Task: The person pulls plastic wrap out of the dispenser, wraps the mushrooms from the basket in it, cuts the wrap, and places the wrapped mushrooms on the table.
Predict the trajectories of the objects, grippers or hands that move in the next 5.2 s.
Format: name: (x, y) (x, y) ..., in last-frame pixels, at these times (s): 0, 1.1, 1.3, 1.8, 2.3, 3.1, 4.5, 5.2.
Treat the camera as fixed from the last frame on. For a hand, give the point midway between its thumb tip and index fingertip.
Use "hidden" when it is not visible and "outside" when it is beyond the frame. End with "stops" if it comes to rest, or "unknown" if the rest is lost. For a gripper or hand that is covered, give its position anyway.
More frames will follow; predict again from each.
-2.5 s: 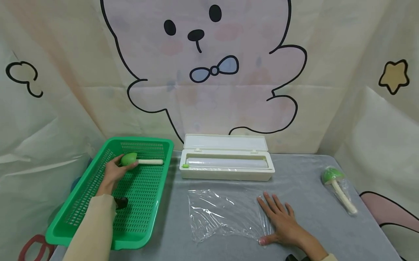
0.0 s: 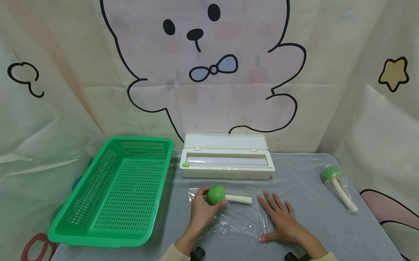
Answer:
clear plastic wrap sheet: (230, 212) (230, 212) (230, 212) (231, 210) (232, 195) (230, 190) stops
left hand: (222, 197) (215, 217) (206, 242) (199, 221) (197, 198) (196, 179) (193, 185) (198, 193)
right hand: (262, 217) (265, 242) (266, 242) (270, 236) (274, 198) (265, 183) (267, 189) (256, 199)

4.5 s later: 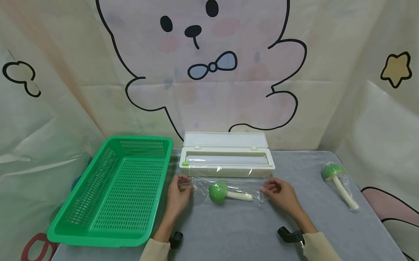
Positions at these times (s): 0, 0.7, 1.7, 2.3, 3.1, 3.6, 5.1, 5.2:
green-capped toy mushroom: (228, 194) (226, 193) (228, 184) (228, 174) (229, 150) (231, 145) (230, 199) (229, 203)
clear plastic wrap sheet: (229, 191) (227, 191) (229, 182) (230, 175) (231, 151) (233, 146) (232, 193) (231, 194)
left hand: (193, 185) (197, 192) (204, 184) (204, 171) (204, 147) (203, 141) (204, 194) (205, 196)
right hand: (267, 188) (257, 198) (263, 187) (262, 173) (267, 148) (270, 143) (269, 203) (267, 208)

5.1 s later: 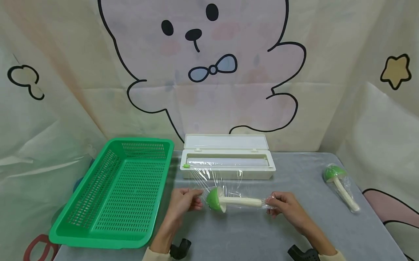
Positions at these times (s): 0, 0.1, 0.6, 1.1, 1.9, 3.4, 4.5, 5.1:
green-capped toy mushroom: (230, 201) (230, 203) (227, 202) (227, 200) (227, 188) (211, 188) stops
clear plastic wrap sheet: (232, 194) (232, 195) (230, 198) (229, 197) (229, 190) (203, 189) stops
left hand: (205, 195) (206, 198) (201, 195) (206, 200) (208, 191) (191, 163) stops
right hand: (269, 205) (268, 209) (261, 203) (257, 206) (258, 194) (254, 181) (197, 164) (193, 169)

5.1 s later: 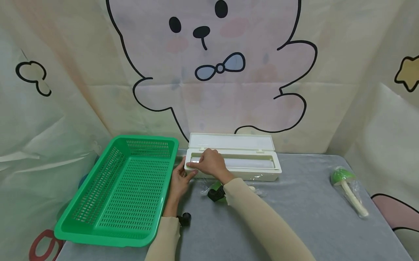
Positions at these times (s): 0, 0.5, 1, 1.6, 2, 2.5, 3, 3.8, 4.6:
small green cutter slider: (191, 166) (195, 166) (199, 166) (205, 166) (206, 166) (217, 167) (223, 167) (228, 167) (246, 168)
right hand: (198, 168) (198, 168) (201, 167) (204, 167) (206, 170) (217, 168) (221, 168) (229, 169) (243, 170)

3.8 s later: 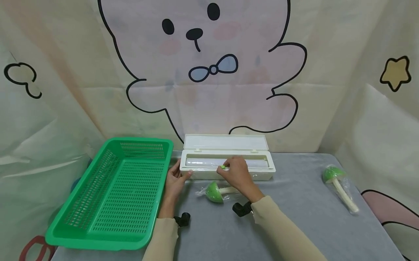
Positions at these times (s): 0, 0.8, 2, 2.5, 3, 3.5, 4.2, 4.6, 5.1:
green-capped toy mushroom: (223, 191) (223, 191) (223, 191) (223, 191) (223, 191) (227, 192) (229, 196) stops
small green cutter slider: (223, 167) (241, 168) hidden (273, 169) (270, 168) stops
right hand: (224, 169) (238, 170) (267, 167) (270, 171) (269, 179) (253, 189) (251, 190) (252, 194) (247, 186)

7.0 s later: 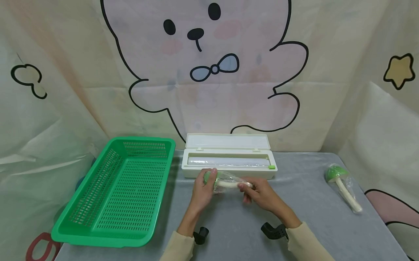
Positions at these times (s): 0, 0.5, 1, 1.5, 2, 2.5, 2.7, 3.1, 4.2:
green-capped toy mushroom: (225, 183) (225, 183) (225, 185) (227, 187) (228, 190) (226, 187) (226, 190) (227, 191) (225, 196)
clear plastic wrap sheet: (227, 182) (226, 182) (226, 185) (228, 187) (230, 192) (228, 188) (228, 191) (229, 192) (226, 196)
left hand: (219, 171) (219, 172) (219, 178) (222, 173) (222, 181) (216, 180) (218, 182) (224, 190) (214, 189)
right hand: (240, 188) (245, 187) (240, 188) (242, 188) (241, 187) (239, 189) (241, 194) (243, 197) (239, 202)

